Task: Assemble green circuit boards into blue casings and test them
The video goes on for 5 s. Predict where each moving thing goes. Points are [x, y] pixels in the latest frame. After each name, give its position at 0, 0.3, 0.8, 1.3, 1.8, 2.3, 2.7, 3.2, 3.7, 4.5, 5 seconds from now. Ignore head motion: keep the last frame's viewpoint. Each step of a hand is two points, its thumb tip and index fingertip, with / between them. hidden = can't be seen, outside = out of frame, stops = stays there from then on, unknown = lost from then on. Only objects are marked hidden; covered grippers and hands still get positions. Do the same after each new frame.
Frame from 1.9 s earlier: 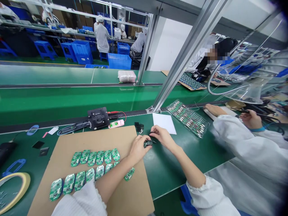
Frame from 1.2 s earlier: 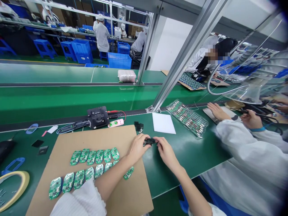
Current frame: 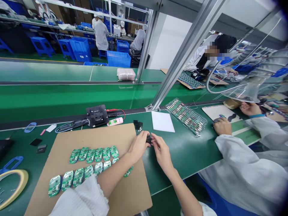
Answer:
left hand: [148, 143]/[150, 137] [148, 144]/[150, 136] [149, 144]/[150, 140] [148, 145]/[148, 137] [149, 145]/[149, 139] [149, 145]/[148, 136] [150, 146]/[149, 139] [150, 146]/[148, 136] [149, 147]/[148, 138] [152, 147]/[149, 137] [152, 146]/[148, 133]
right hand: [155, 142]/[150, 134] [155, 142]/[152, 135] [141, 122]/[142, 121] [147, 136]/[146, 137] [136, 119]/[138, 119] [147, 126]/[147, 128] [146, 123]/[147, 123] [150, 132]/[149, 135] [145, 128]/[146, 128] [149, 130]/[149, 132] unknown

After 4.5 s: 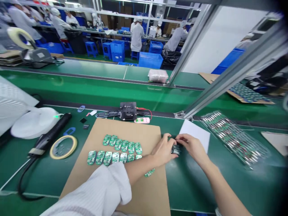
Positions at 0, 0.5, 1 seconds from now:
left hand: [178, 158]/[176, 145] [179, 156]/[175, 141] [148, 132]/[153, 131]

